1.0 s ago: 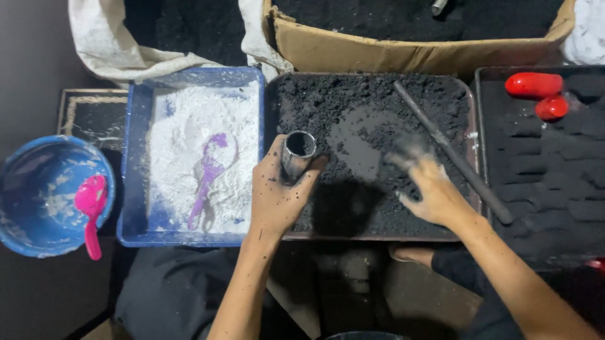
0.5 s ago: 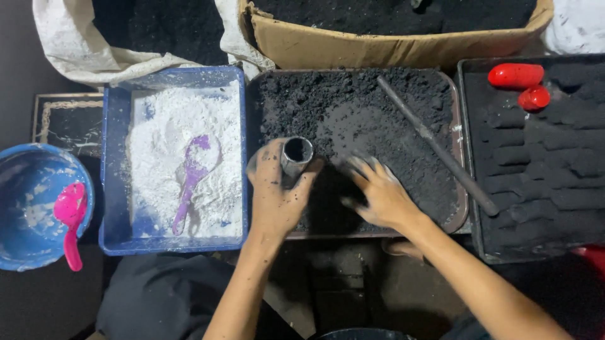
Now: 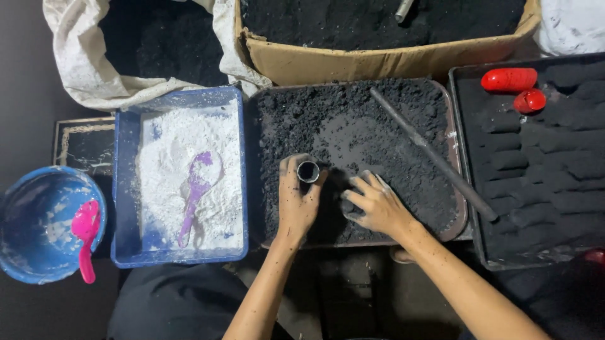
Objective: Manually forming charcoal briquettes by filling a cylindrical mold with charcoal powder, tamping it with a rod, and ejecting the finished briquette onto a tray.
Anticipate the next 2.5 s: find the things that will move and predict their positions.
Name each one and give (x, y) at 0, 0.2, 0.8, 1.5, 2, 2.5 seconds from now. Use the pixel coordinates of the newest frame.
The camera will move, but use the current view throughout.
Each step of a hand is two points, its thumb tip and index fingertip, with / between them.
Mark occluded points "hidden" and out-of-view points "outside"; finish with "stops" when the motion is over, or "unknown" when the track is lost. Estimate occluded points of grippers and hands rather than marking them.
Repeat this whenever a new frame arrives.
cylindrical metal mold: (307, 175) (316, 178) (357, 158) (362, 157) (365, 163) (356, 161)
left hand: (326, 170)/(313, 158) (335, 172)/(324, 162) (370, 166)/(363, 152) (366, 166)/(357, 143) (371, 173)/(368, 147) (366, 166)/(367, 157)
right hand: (345, 211)/(344, 193) (358, 192)/(359, 175) (447, 105)/(420, 109) (396, 109)/(368, 117) (375, 184)/(368, 170) (364, 220)/(378, 168)

